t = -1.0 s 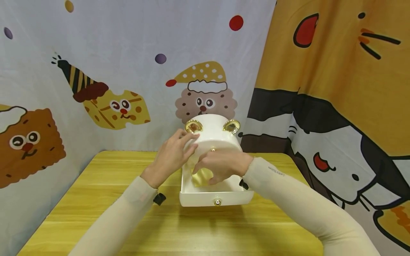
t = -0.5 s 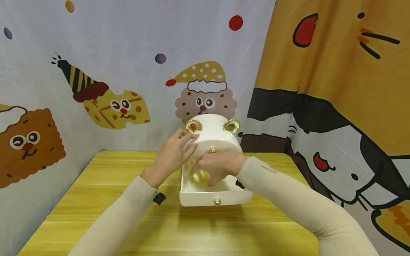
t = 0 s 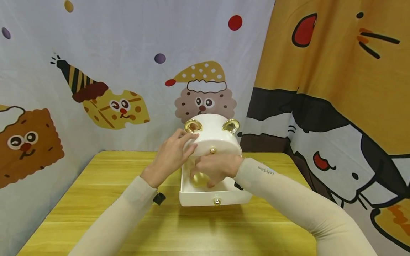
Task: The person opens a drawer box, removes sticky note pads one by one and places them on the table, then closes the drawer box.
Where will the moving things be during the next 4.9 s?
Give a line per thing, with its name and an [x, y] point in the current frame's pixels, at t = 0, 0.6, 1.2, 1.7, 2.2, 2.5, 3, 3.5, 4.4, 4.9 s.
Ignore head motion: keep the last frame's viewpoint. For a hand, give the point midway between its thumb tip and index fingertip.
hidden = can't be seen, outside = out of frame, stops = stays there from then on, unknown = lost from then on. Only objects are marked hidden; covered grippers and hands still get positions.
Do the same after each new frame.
yellow sticky note pad: [201, 178] [201, 179] [201, 179] [201, 179] [202, 178] [202, 177] [203, 176] [208, 170] [221, 163] [232, 160]
right hand: [201, 185] [203, 184] [203, 186] [202, 183] [202, 184] [201, 183] [201, 181] [206, 175] [219, 169] [229, 164]

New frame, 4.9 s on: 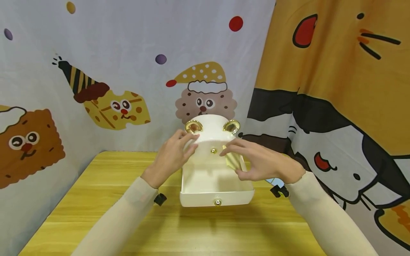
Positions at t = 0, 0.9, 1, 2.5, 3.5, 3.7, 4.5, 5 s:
yellow sticky note pad: [233, 161] [247, 158] [250, 158] [255, 170] [257, 179] [257, 180] [256, 182] [257, 184]
right hand: [230, 164] [246, 159] [248, 158] [253, 170] [256, 180] [256, 181] [255, 183] [257, 178]

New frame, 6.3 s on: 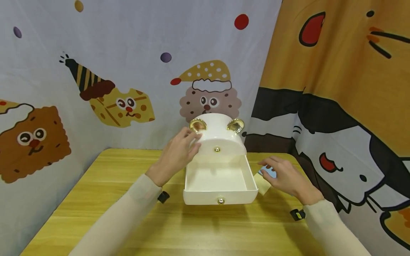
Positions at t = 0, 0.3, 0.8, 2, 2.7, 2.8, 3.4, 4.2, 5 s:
right hand: [262, 170] [262, 168] [257, 171] [234, 192] [223, 206] [222, 206] [220, 206] [221, 201] [221, 194]

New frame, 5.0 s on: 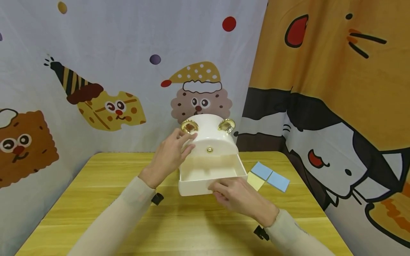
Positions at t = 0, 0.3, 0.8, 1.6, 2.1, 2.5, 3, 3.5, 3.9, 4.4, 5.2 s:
white rectangular drawer with gold knob: [212, 179] [211, 177] [211, 173] [209, 169] [209, 167] stops
right hand: [214, 193] [213, 189] [211, 183] [209, 176] [208, 171] [207, 169] [207, 168] [208, 176] [208, 181] stops

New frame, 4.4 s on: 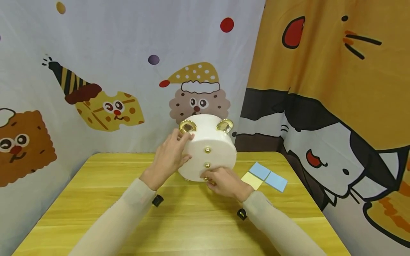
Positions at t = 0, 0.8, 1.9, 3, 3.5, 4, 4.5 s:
right hand: [205, 182] [204, 181] [204, 181] [206, 185] [207, 188] [208, 191] [209, 194]

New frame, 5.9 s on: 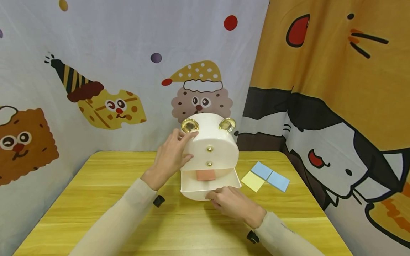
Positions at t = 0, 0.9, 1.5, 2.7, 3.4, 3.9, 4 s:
white rounded drawer with gold knob: [209, 185] [210, 187] [211, 190] [211, 194] stops
right hand: [211, 202] [213, 205] [213, 209] [214, 219] stops

